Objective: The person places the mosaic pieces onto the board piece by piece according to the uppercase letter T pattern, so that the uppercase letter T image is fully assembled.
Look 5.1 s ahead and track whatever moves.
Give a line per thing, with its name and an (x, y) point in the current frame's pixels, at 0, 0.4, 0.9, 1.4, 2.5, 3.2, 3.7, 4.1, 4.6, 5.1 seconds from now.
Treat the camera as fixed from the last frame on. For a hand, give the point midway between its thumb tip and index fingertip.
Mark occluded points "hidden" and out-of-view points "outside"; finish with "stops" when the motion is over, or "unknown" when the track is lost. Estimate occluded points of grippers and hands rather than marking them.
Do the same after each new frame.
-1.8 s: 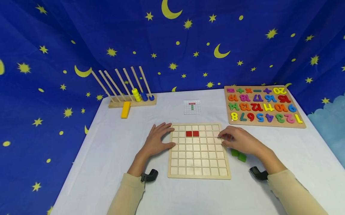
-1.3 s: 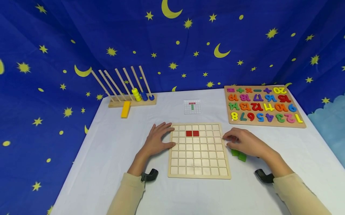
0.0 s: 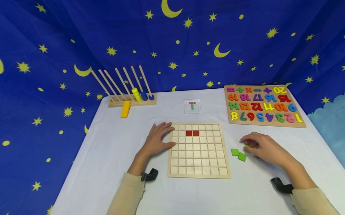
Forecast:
red square mosaic tile: hidden hidden (258, 152) (258, 151) (256, 148) (254, 145) (250, 144) (248, 142) (245, 142) (241, 141)
right hand: (241, 145) (248, 147) (255, 150) (254, 151) (254, 150) (251, 147) (248, 145) (246, 144) (243, 143) (239, 142)

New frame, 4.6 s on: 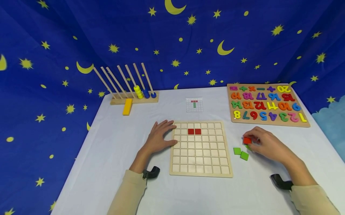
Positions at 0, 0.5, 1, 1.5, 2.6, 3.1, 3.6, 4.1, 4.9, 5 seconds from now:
red square mosaic tile: (247, 141) (244, 140) (240, 139) (237, 139) (230, 136) (226, 135) (222, 134) (219, 133) (210, 130) (211, 130)
right hand: (245, 142) (241, 141) (238, 141) (235, 140) (227, 138) (224, 136) (220, 136) (215, 135) (208, 131) (208, 131)

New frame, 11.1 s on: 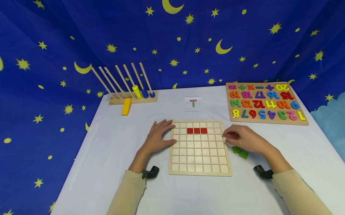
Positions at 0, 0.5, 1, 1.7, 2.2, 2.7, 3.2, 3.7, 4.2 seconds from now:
green square mosaic tile: (236, 150) (236, 150) (236, 150) (236, 149) (236, 148) (236, 147) (233, 144) (230, 143) (227, 141)
right hand: (223, 139) (228, 144) (232, 146) (234, 150) (234, 150) (233, 149) (230, 146) (228, 144) (225, 143)

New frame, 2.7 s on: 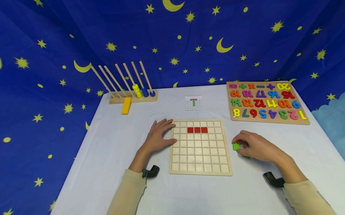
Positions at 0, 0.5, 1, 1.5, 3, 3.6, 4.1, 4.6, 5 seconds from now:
green square mosaic tile: (236, 146) (233, 144) (230, 142) (227, 141) (222, 139) (217, 137) (214, 137) (209, 135) (208, 135)
right hand: (233, 148) (230, 146) (228, 144) (225, 142) (219, 141) (215, 139) (212, 138) (207, 137) (205, 137)

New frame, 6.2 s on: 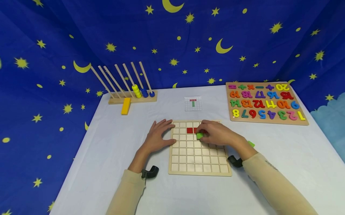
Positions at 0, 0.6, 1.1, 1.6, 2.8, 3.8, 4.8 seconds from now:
right hand: (197, 137) (195, 138) (194, 138) (194, 138) (207, 137) (217, 139) (230, 142)

